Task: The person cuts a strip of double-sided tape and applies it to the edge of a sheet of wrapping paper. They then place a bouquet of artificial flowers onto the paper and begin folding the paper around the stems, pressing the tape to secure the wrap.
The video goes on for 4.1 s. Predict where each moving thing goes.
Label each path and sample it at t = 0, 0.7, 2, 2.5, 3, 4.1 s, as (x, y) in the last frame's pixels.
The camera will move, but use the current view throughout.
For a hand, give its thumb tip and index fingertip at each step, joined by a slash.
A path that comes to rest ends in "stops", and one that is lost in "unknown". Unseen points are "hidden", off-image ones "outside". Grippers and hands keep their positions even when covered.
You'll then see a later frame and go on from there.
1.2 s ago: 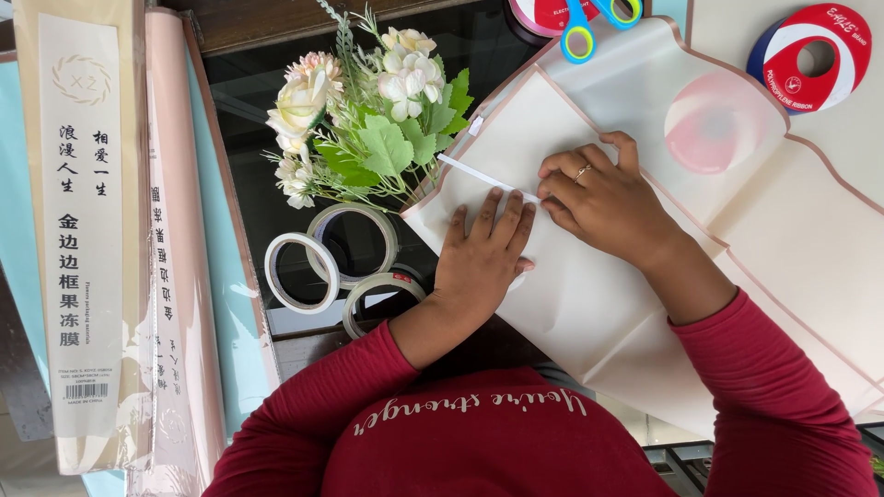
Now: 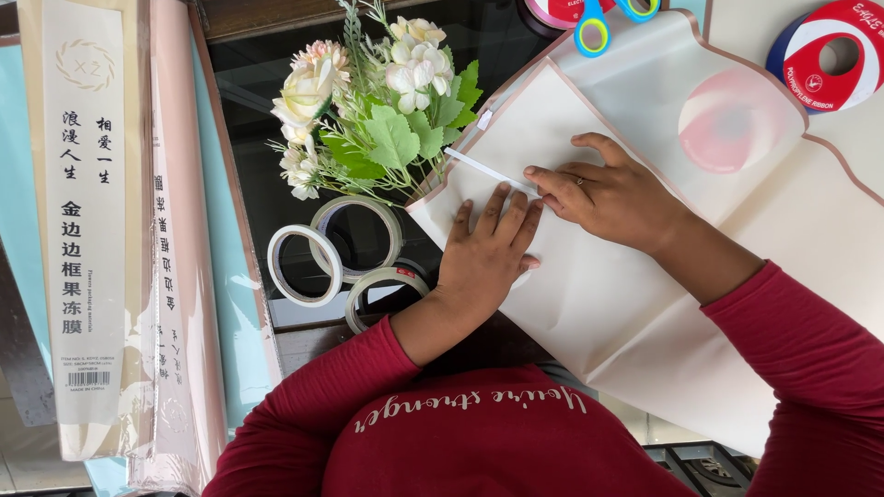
white strip of double-sided tape: (495, 174) (496, 173) (494, 172) (493, 173) (457, 155) (455, 161)
left hand: (532, 258)/(537, 206) (533, 258)/(537, 206) (533, 257)/(531, 209) (526, 247)/(527, 204) (509, 242)/(500, 184) (509, 242)/(500, 185)
right hand: (551, 196)/(536, 175) (556, 199)/(559, 158) (552, 196)/(555, 186) (536, 184)/(538, 171) (460, 143)/(459, 149) (450, 143)/(455, 144)

